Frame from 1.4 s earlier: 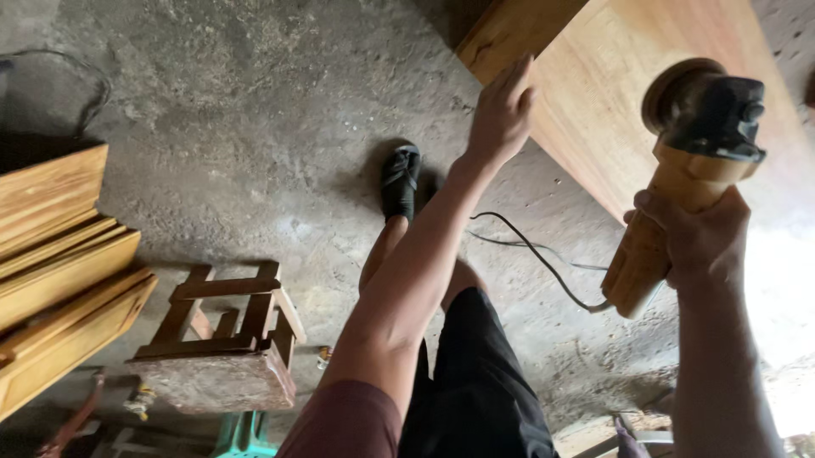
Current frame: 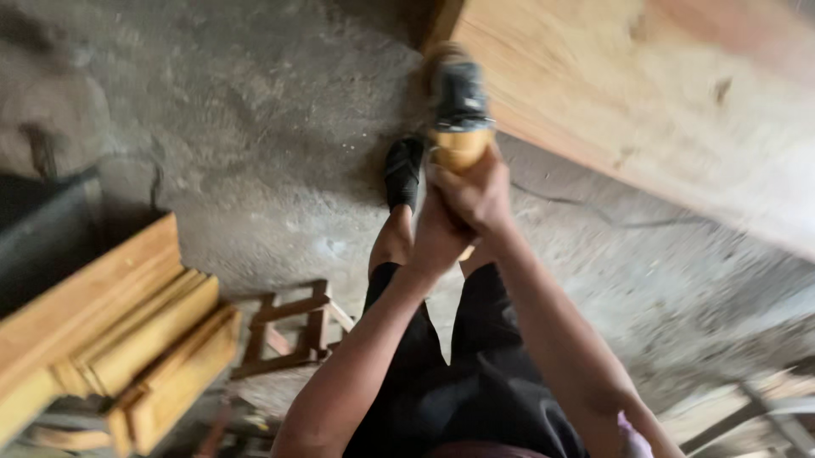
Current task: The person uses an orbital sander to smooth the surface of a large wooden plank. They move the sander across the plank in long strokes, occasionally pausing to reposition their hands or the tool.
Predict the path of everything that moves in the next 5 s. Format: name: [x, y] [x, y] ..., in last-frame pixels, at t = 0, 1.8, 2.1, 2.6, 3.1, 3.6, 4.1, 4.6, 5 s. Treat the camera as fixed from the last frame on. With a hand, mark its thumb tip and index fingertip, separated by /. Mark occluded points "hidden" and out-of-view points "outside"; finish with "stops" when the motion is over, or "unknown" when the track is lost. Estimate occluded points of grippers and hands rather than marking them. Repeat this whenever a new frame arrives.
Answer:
yellow and black corded sander: [461, 137] [633, 197] [688, 216] [726, 229] [748, 249] [744, 214] [724, 174] [760, 225] [731, 222]
left hand: [487, 211]/[449, 167] [613, 240]/[608, 224] [637, 271]/[644, 226] [677, 122]/[759, 5] [676, 122]/[764, 3] [676, 116]/outside [664, 95]/outside [669, 109]/outside [673, 109]/outside
right hand: [434, 163]/[460, 132] [631, 210]/[637, 207] [680, 225]/[702, 216] [718, 228]/[725, 219] [738, 240]/[740, 233] [730, 214]/[739, 207] [714, 184]/[726, 178] [752, 216]/[751, 212] [716, 221]/[723, 216]

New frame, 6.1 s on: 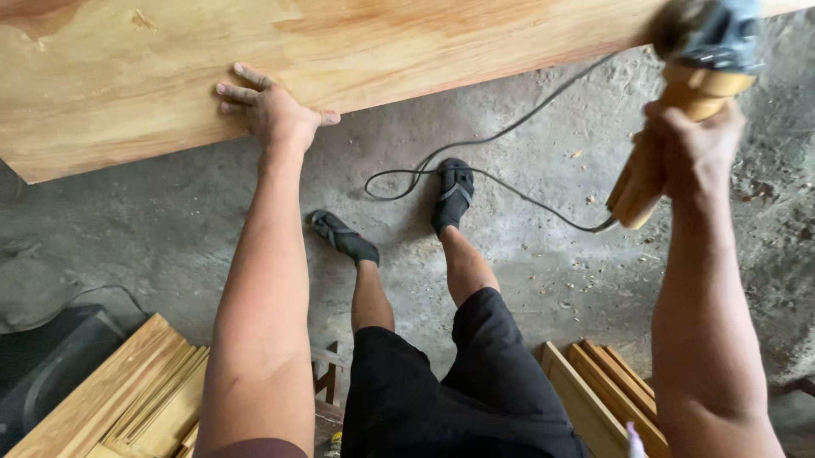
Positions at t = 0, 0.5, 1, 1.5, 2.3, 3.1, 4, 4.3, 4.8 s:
yellow and black corded sander: [691, 97] [513, 112] [719, 76] [802, 72] outside outside outside outside outside
left hand: [339, 117]/[226, 63] [335, 119]/[223, 70] [332, 120]/[223, 69] outside outside outside outside outside outside
right hand: [650, 108]/[668, 82] [496, 141]/[523, 101] [664, 97]/[683, 71] [740, 92]/[764, 65] outside [707, 10]/outside outside outside outside

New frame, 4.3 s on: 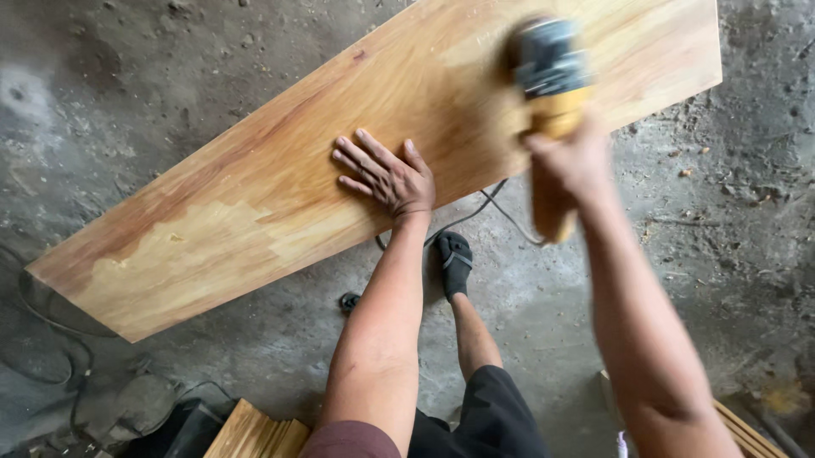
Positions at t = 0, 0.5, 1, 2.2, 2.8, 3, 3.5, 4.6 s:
yellow and black corded sander: [555, 112] [574, 42] [672, 14] [705, 159] [538, 207] [406, 248] [238, 321] [302, 274]
left hand: [404, 140]/[353, 132] [402, 132]/[351, 125] [400, 135]/[347, 127] [386, 138]/[335, 130] [421, 216]/[384, 183] [439, 316]/[383, 271] [283, 341]/[252, 331] [352, 320]/[317, 287]
right hand: [524, 137]/[540, 111] [529, 77]/[545, 50] outside [661, 171]/[685, 144] [502, 231]/[519, 201] [389, 266]/[404, 231] [232, 347]/[239, 315] [297, 297]/[300, 282]

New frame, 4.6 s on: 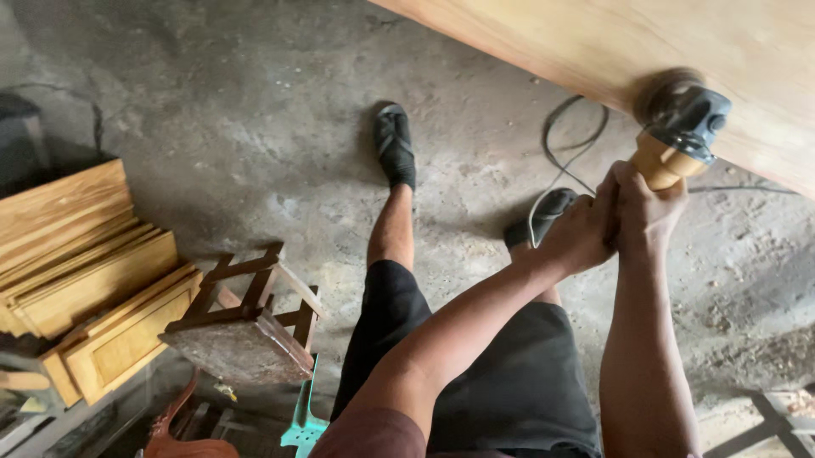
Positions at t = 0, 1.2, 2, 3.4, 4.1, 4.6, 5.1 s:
yellow and black corded sander: [665, 155] [388, 28] [391, 35] [499, 50] outside outside [449, 38]
left hand: [613, 222]/[602, 163] [418, 109]/[372, 59] [424, 108]/[399, 81] [504, 123]/[470, 75] [435, 63]/[379, 2] [432, 60]/outside [409, 102]/[414, 100]
right hand: [618, 161]/[633, 152] [361, 56]/[384, 38] [365, 57]/[396, 39] [465, 67]/[489, 48] outside outside [407, 42]/[433, 37]

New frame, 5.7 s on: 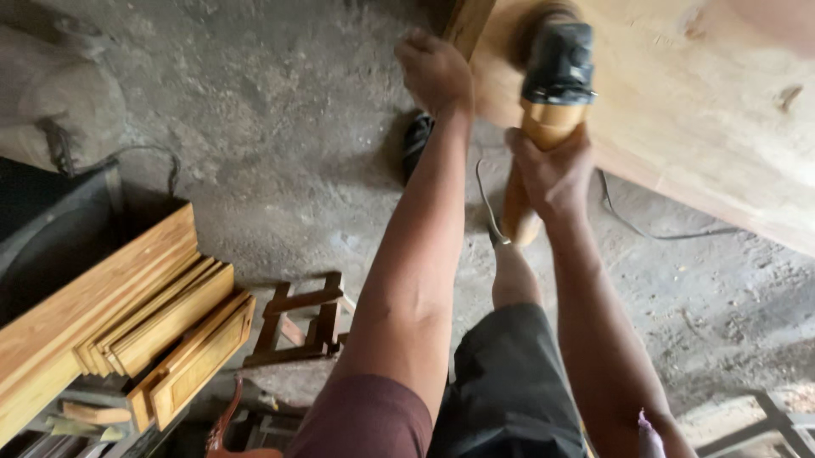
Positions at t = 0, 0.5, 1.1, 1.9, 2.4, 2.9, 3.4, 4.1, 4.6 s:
yellow and black corded sander: [550, 121] [543, 81] [664, 199] [654, 193] [530, 96] [656, 162] [627, 145] [616, 104] [585, 133]
left hand: [416, 29]/[418, 37] [420, 34]/[416, 44] [418, 39]/[409, 51] [419, 33]/[399, 36] [413, 28]/[394, 27] [413, 28]/[391, 31] [413, 29]/[389, 27] [412, 22]/[386, 20] [404, 20]/[374, 20]
right hand: [515, 130]/[539, 108] [506, 100]/[534, 75] [628, 197]/[643, 185] [624, 199]/[637, 188] [506, 124]/[533, 102] [615, 163]/[629, 152] [589, 156]/[607, 141] [580, 109]/[601, 95] [562, 145]/[578, 143]

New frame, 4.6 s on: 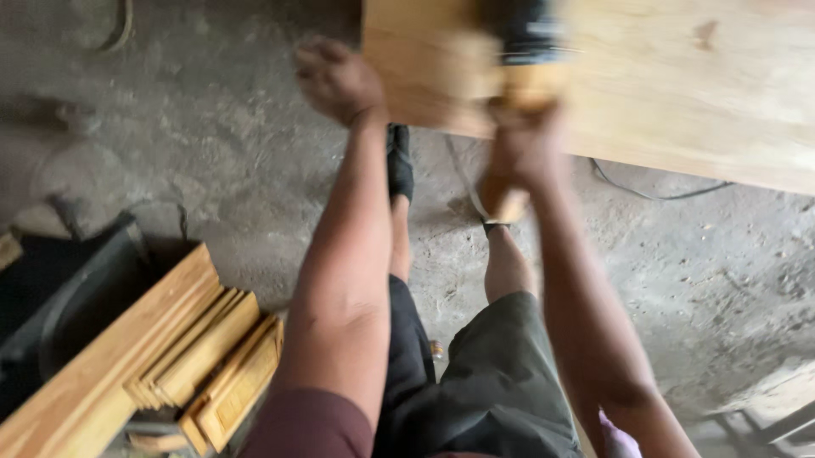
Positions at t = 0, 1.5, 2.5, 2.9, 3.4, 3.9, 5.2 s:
yellow and black corded sander: [528, 83] [721, 134] [594, 130] [779, 186] [579, 152] [735, 197] [681, 204]
left hand: [319, 40]/[300, 51] [505, 47]/[472, 5] [500, 39]/outside [498, 35]/outside [499, 32]/outside [500, 29]/outside [499, 21]/outside
right hand: [504, 104]/[530, 95] [679, 142]/[692, 128] [579, 157]/[606, 127] [743, 183]/[754, 169] [563, 175]/[591, 153] [702, 195]/[711, 183] [654, 213]/[677, 197]

